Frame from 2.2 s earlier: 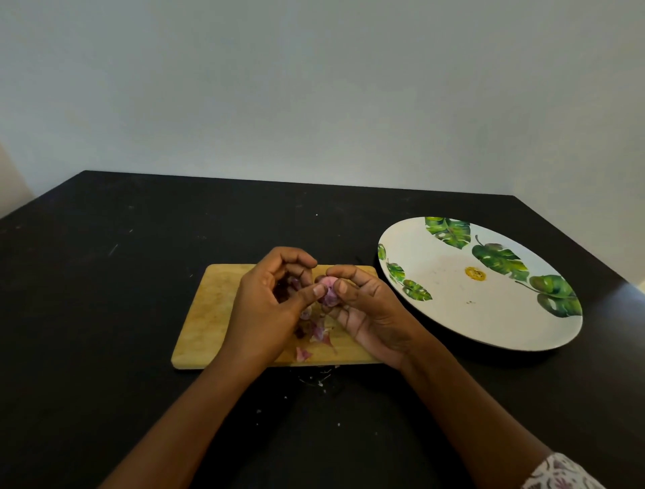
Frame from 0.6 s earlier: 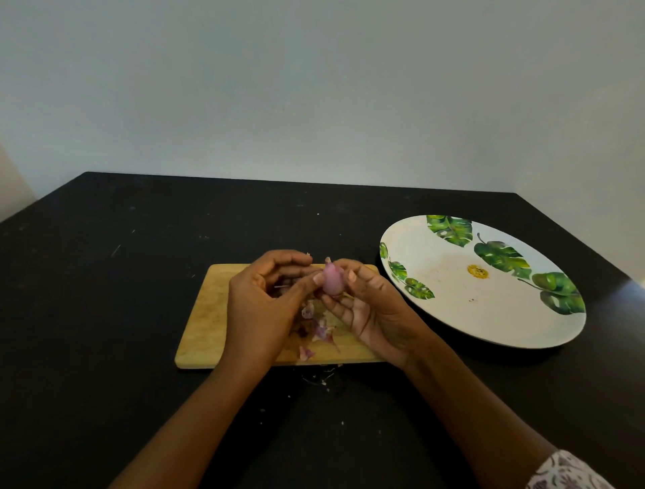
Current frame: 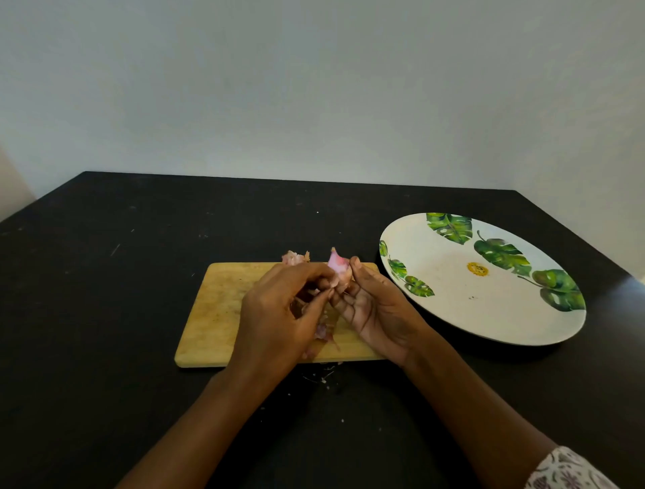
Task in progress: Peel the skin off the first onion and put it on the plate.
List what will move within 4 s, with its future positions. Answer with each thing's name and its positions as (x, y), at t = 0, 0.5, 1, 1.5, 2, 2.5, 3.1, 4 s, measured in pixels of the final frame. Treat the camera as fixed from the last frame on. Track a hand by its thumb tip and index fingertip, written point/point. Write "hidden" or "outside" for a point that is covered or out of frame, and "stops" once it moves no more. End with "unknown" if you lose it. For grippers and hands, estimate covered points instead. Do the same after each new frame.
small pink onion: (340, 270) (346, 263) (330, 274) (326, 281) stops
left hand: (330, 291)/(332, 262) (329, 284)/(332, 271) (326, 292)/(323, 262) (328, 299)/(326, 256) (331, 289)/(317, 243) (327, 282)/(317, 250) (323, 287)/(320, 260) (324, 286)/(311, 252)
right hand: (350, 262)/(326, 259) (357, 259)/(339, 251) (338, 273)/(321, 263) (334, 278)/(313, 268) (333, 275)/(318, 265) (338, 284)/(318, 259) (332, 287)/(314, 266) (329, 294)/(322, 267)

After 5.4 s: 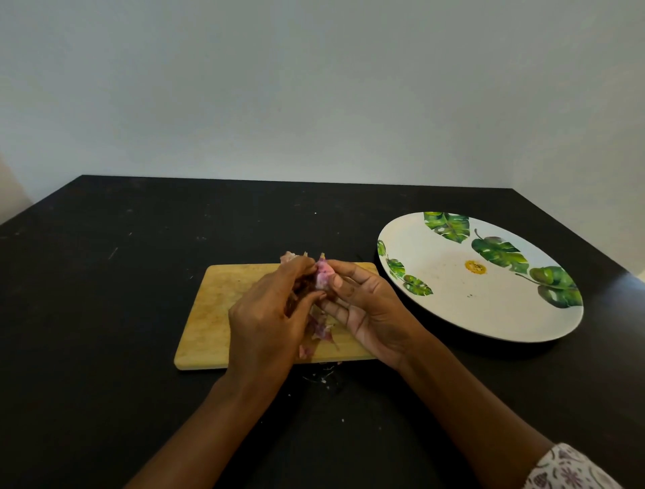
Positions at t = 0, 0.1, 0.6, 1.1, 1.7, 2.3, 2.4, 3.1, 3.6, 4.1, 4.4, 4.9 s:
small pink onion: (324, 275) (324, 276) (324, 283) (323, 280) (325, 271) (341, 266) (341, 264) (329, 279) (326, 283) (332, 275) (329, 281) (328, 279)
left hand: (322, 291)/(311, 252) (321, 291)/(314, 253) (323, 296)/(327, 277) (316, 281)/(309, 256) (306, 283)/(311, 283) (316, 277)/(299, 253) (318, 283)/(311, 264) (339, 297)/(327, 248) (334, 300)/(325, 263) (337, 297)/(313, 242) (337, 300)/(326, 259) (330, 298)/(323, 264)
right hand: (329, 280)/(315, 264) (329, 282)/(316, 265) (326, 286)/(313, 270) (326, 290)/(317, 265) (315, 281)/(320, 257) (336, 272)/(338, 252) (344, 267)/(337, 251) (340, 266)/(313, 271) (334, 273)/(308, 277) (350, 272)/(315, 268) (336, 270)/(315, 274) (338, 273)/(314, 274)

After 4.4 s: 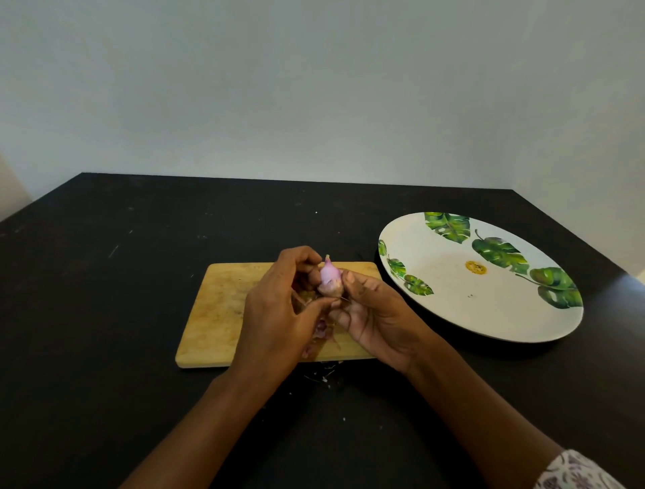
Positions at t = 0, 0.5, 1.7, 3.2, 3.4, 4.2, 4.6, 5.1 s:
left hand: (338, 298)/(329, 257) (332, 296)/(325, 263) (323, 293)/(311, 238) (316, 288)/(317, 275) (309, 289)/(311, 289) (301, 268)/(297, 266) (317, 280)/(308, 264) (331, 295)/(327, 252)
right hand: (338, 269)/(317, 272) (339, 272)/(315, 272) (334, 271)/(312, 269) (333, 276)/(311, 276) (334, 272)/(310, 276) (340, 260)/(318, 273) (354, 253)/(323, 266) (346, 259)/(314, 270)

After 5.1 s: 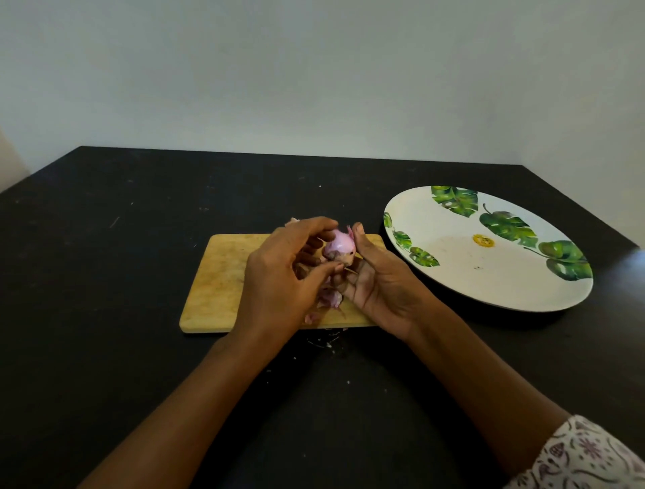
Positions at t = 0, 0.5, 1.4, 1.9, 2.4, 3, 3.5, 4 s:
left hand: (336, 261)/(333, 216) (337, 259)/(338, 202) (333, 257)/(343, 231) (329, 258)/(331, 214) (325, 264)/(334, 226) (327, 261)/(340, 229) (329, 262)/(336, 235) (315, 251)/(318, 230)
right hand: (351, 225)/(318, 238) (352, 226)/(322, 237) (342, 233)/(327, 244) (345, 239)/(325, 242) (341, 240)/(325, 248) (339, 241)/(320, 250) (340, 244)/(325, 244) (346, 232)/(341, 220)

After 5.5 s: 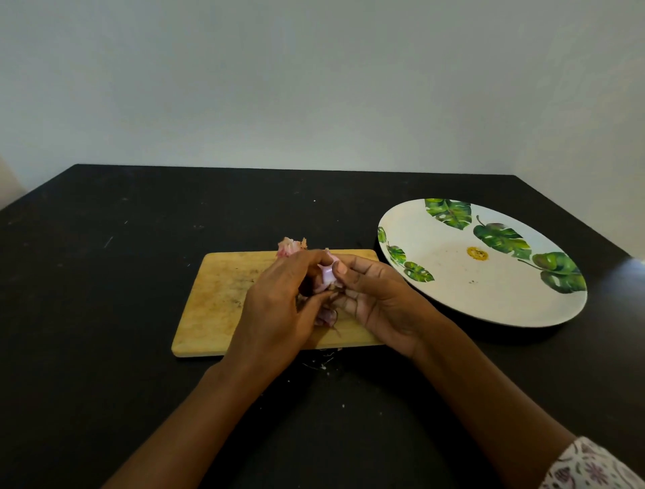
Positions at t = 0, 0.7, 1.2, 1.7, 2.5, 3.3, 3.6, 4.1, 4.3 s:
small pink onion: (328, 272) (358, 247) (334, 258) (330, 269) (325, 271) (325, 273) (325, 267) (333, 255) (331, 262)
left hand: (333, 289)/(334, 252) (321, 273)/(324, 259) (314, 276)/(322, 260) (322, 272)/(323, 249) (315, 271)/(316, 254) (316, 272)/(312, 262) (296, 253)/(297, 256) (306, 251)/(315, 241) (306, 256)/(307, 236)
right hand: (334, 267)/(313, 260) (366, 244)/(355, 236) (343, 257)/(328, 241) (324, 285)/(328, 255) (321, 286)/(323, 260) (314, 289)/(326, 263) (324, 283)/(324, 251) (341, 263)/(329, 240) (338, 273)/(329, 246)

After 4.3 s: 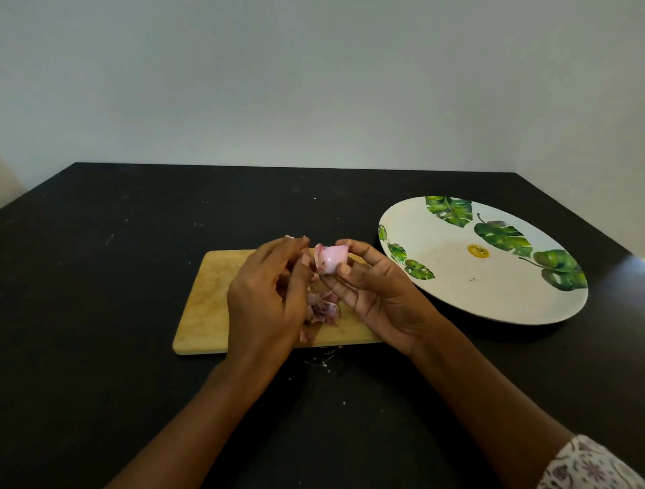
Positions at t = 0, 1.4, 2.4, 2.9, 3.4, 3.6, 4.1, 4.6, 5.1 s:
small pink onion: (332, 259) (322, 265) (329, 255) (327, 267) (323, 268) (323, 269) stops
left hand: (307, 253)/(307, 233) (304, 263)/(304, 252) (321, 265)/(315, 238) (319, 276)/(310, 266) (319, 270)/(315, 255) (316, 265)/(312, 254) (309, 268)/(305, 257) (314, 259)/(314, 243) (298, 260)/(302, 256)
right hand: (339, 271)/(330, 243) (316, 283)/(327, 248) (337, 264)/(324, 238) (329, 273)/(321, 252) (326, 280)/(319, 255) (326, 280)/(319, 255) stops

